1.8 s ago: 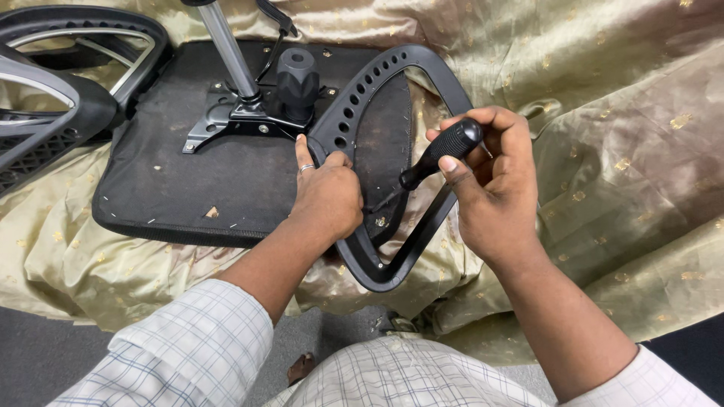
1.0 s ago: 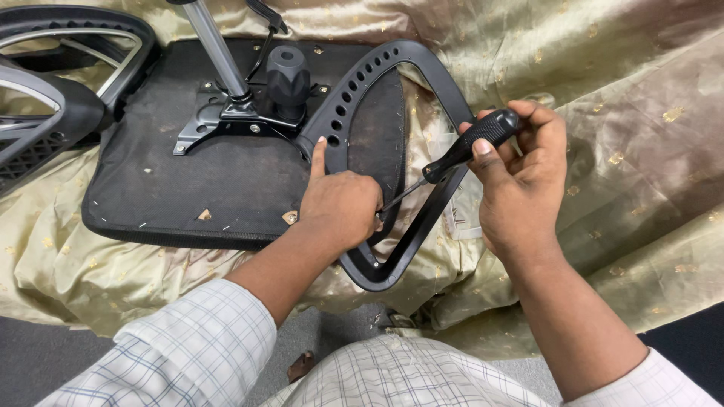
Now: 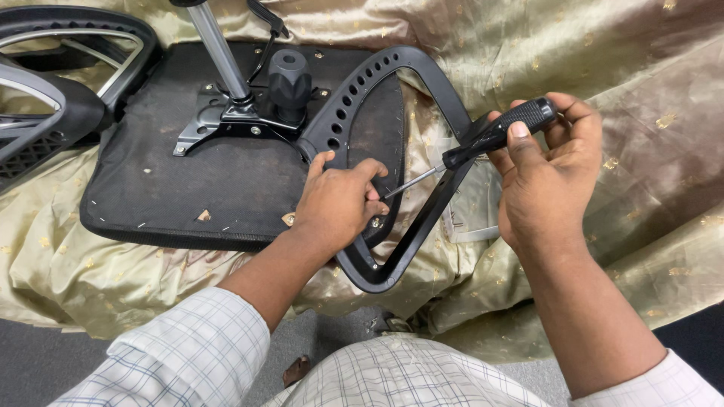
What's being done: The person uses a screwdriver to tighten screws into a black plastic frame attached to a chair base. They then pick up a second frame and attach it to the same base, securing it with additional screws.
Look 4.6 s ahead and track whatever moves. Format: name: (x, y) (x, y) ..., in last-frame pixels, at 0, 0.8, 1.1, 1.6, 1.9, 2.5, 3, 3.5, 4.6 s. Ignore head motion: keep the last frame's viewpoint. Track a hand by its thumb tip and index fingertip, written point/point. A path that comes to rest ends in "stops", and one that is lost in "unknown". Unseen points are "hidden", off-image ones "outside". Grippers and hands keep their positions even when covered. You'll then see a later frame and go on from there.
black-handled screwdriver: (475, 147) (478, 144) (480, 143) (483, 142) (485, 142) (480, 142) (431, 144) (407, 152) (390, 159)
left hand: (385, 209)/(385, 178) (382, 206)/(380, 175) (382, 203)/(381, 174) (382, 199)/(377, 173) (385, 199)/(376, 172) (390, 207)/(375, 177) (326, 202)/(306, 147) (332, 208)/(345, 188) (334, 208)/(340, 171)
right hand: (515, 128)/(551, 95) (520, 126)/(555, 95) (524, 123)/(557, 96) (528, 119)/(561, 105) (528, 121)/(562, 107) (527, 117)/(558, 107) (460, 119)/(495, 99) (419, 133)/(455, 98) (394, 151)/(424, 107)

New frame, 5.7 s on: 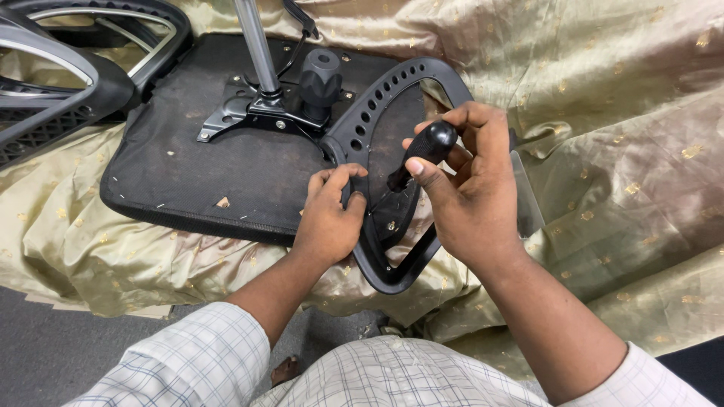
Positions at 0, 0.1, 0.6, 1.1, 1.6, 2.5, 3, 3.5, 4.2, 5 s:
black-handled screwdriver: (414, 162) (413, 162) (401, 157) (397, 158) (402, 150) (406, 149) (381, 159) (391, 156) (396, 151) (400, 155)
left hand: (358, 198)/(363, 173) (358, 197)/(363, 172) (359, 195)/(365, 172) (359, 196)/(364, 171) (361, 198)/(366, 173) (365, 198)/(371, 174) (351, 192)/(328, 166) (364, 202)/(363, 192) (369, 181)/(372, 190) (369, 180)/(372, 194)
right hand: (411, 164)/(447, 121) (408, 165)/(444, 120) (407, 147)/(422, 126) (405, 138)/(413, 124) (404, 145)/(420, 126) (406, 146)/(421, 131) (385, 154)/(387, 131) (397, 141)/(401, 126) (417, 145)/(421, 104) (403, 147)/(426, 121)

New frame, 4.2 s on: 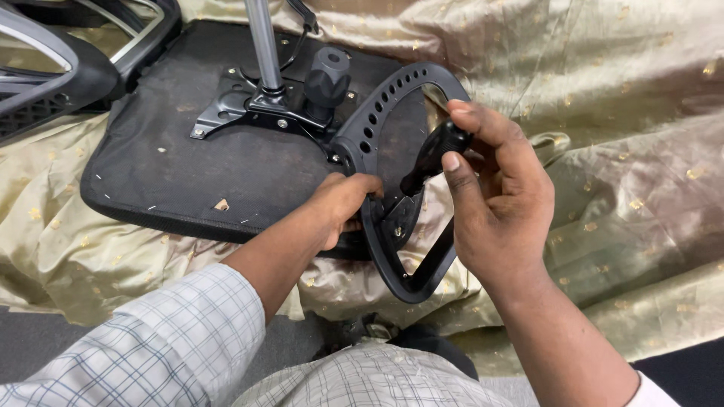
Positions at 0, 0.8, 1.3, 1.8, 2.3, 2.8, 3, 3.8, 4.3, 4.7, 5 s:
black-handled screwdriver: (428, 164) (430, 169) (436, 176) (432, 177) (428, 170) (429, 165) (430, 169) (426, 168) (425, 160) (435, 163) (434, 169)
right hand: (448, 159)/(459, 117) (433, 160)/(462, 135) (422, 163)/(467, 144) (427, 165)/(464, 144) (441, 169)/(466, 140) (464, 153)/(459, 117) (456, 158)/(462, 134) (428, 167)/(461, 125) (444, 161)/(445, 101) (433, 163)/(471, 108) (456, 163)/(463, 103)

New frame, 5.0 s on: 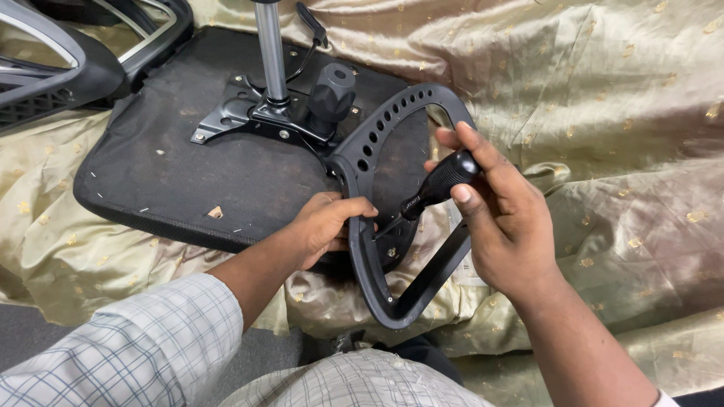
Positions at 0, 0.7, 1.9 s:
right hand: (452, 190)/(463, 133) (445, 189)/(452, 141) (436, 188)/(455, 146)

